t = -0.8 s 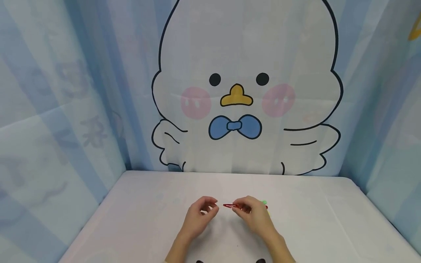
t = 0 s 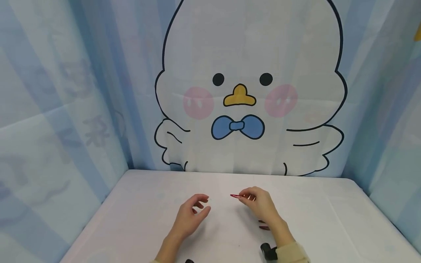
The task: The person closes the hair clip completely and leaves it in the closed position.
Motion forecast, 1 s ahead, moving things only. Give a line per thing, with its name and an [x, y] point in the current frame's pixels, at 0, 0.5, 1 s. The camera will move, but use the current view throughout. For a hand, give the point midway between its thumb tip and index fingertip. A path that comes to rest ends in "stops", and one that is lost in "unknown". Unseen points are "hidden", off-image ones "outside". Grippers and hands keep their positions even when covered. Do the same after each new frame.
left hand: [211, 200] [207, 201] [201, 202]

